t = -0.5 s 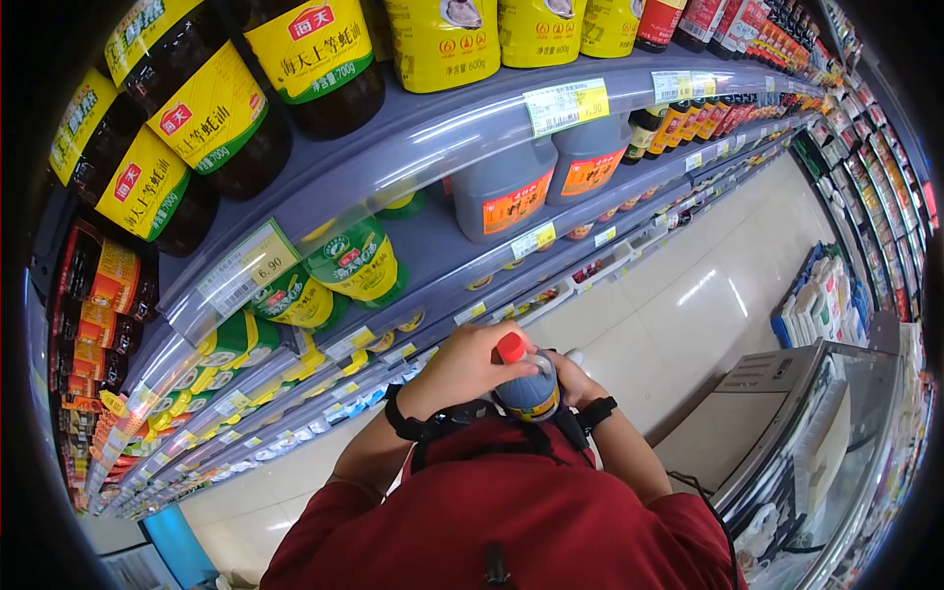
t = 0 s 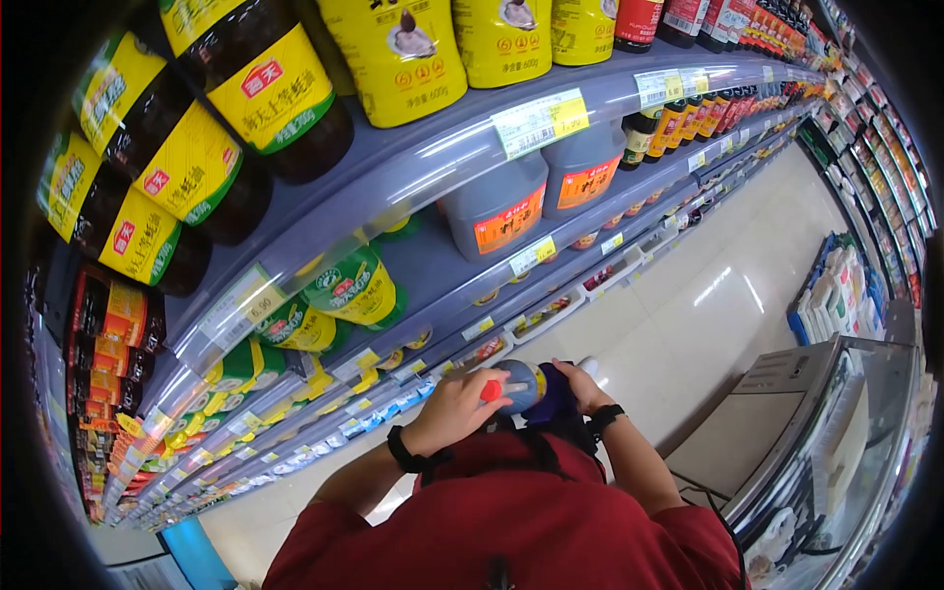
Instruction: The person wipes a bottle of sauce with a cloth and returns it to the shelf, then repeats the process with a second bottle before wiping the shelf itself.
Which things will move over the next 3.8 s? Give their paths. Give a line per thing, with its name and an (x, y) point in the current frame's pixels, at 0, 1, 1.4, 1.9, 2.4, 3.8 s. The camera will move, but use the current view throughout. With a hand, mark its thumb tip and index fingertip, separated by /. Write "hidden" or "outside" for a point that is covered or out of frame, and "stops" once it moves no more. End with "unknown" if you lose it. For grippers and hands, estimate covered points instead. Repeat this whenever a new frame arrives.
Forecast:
dark sauce bottle with red cap: (513, 388) (450, 322) hidden hidden hidden hidden
purple cloth: (555, 395) (642, 432) (648, 445) (637, 441) (639, 447) (657, 428)
left hand: (506, 404)/(499, 378) (459, 326)/(445, 311) (433, 316)/(422, 305) (432, 314)/(420, 304) (438, 302)/(425, 294) (439, 298)/(426, 298)
right hand: (554, 360)/(541, 373) (674, 417)/(654, 414) (677, 437)/(659, 433) (668, 431)/(650, 426) (672, 437)/(653, 431) (683, 413)/(663, 413)

